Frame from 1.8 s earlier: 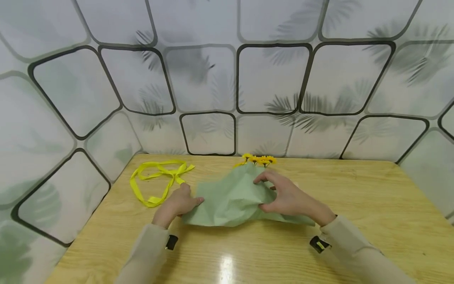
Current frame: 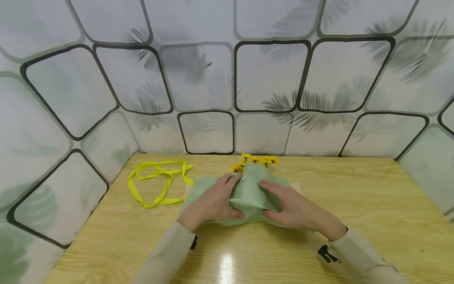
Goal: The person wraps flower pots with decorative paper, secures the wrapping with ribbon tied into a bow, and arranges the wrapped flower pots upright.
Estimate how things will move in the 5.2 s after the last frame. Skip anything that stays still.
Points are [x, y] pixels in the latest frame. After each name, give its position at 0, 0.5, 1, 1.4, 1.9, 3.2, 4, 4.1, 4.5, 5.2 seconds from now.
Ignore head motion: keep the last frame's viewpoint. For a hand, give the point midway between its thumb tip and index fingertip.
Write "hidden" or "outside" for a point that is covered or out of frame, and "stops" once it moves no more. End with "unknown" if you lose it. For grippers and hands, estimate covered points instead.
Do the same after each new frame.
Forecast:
green wrapping paper: [248, 197] [249, 197] [236, 202] [237, 199] [238, 196] [230, 197] stops
left hand: [243, 195] [245, 196] [190, 178] [193, 195] [199, 182] [194, 187] [194, 170] [200, 172] [227, 205] [191, 201]
right hand: [260, 197] [261, 198] [252, 198] [253, 194] [252, 192] [235, 198] [237, 197] [237, 197] [236, 198] [235, 203]

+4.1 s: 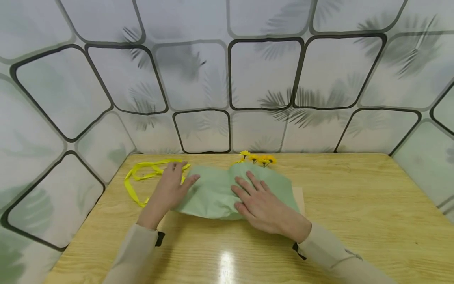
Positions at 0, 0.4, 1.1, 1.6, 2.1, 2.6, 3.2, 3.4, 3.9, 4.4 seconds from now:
green wrapping paper: [228, 192] [229, 194] [230, 195] [229, 192] [230, 190] [230, 188] [239, 183] [240, 184] [240, 188] [241, 189]
pot of yellow flowers: [257, 159] [258, 159] [256, 159] [257, 159] [258, 159] [254, 158] [246, 149] [247, 153] [252, 157] [257, 156]
left hand: [196, 171] [223, 204] [188, 200] [196, 177] [198, 175] [224, 190] [233, 185] [231, 186] [229, 185] [227, 192]
right hand: [233, 195] [232, 196] [232, 201] [231, 201] [232, 200] [235, 199] [241, 183] [246, 179] [246, 183] [247, 186]

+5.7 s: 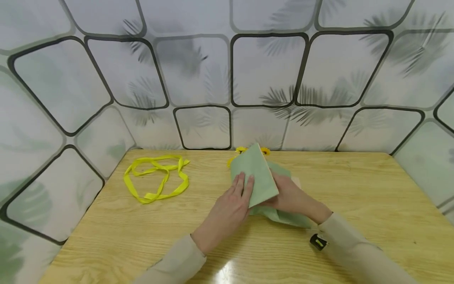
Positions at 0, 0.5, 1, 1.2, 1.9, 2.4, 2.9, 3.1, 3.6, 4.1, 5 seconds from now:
green wrapping paper: [260, 185] [258, 188] [255, 187] [255, 187] [254, 190] [259, 189] [267, 189] [268, 190] [268, 187] [270, 190] [271, 193]
pot of yellow flowers: [263, 151] [251, 150] [251, 151] [252, 152] [247, 159] [249, 157] [252, 155] [253, 158] [254, 153] [256, 155] hidden
left hand: [251, 192] [254, 195] [252, 194] [251, 192] [249, 190] [250, 188] [251, 189] [252, 190] [255, 188] [265, 188] unknown
right hand: [256, 184] [269, 180] [259, 203] [258, 203] [258, 200] [275, 186] [294, 183] [294, 181] [291, 178] [290, 178] [289, 183]

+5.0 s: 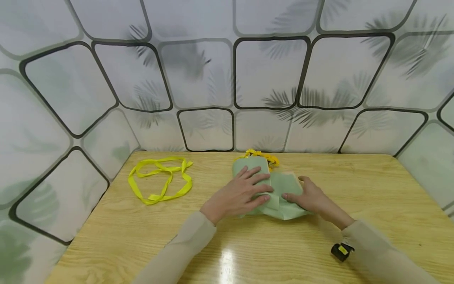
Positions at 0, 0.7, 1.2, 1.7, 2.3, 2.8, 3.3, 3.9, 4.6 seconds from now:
green wrapping paper: [274, 194] [277, 191] [274, 189] [267, 186] [261, 188] [258, 187] [254, 191] stops
right hand: [292, 184] [290, 193] [289, 179] [276, 172] [266, 177] [261, 179] [255, 181] [263, 182] [258, 194]

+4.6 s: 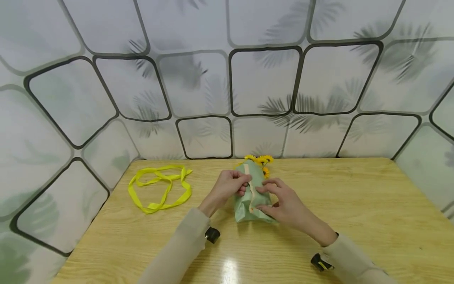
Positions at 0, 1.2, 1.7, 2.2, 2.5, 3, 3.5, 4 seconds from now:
left hand: [250, 180] [250, 200] [253, 200] [251, 200] [252, 200] [254, 204] [252, 205] [244, 200]

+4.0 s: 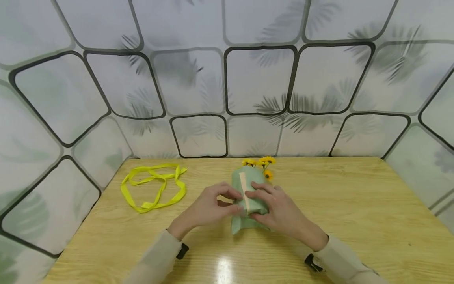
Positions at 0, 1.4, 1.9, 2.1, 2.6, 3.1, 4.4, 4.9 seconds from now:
yellow ribbon: [156, 177] [153, 179] [141, 182] [149, 179] [151, 177] [144, 181] [156, 177] [168, 177]
left hand: [239, 199] [122, 136] [103, 157] [137, 188] [164, 201] [189, 154] [209, 143] [256, 133]

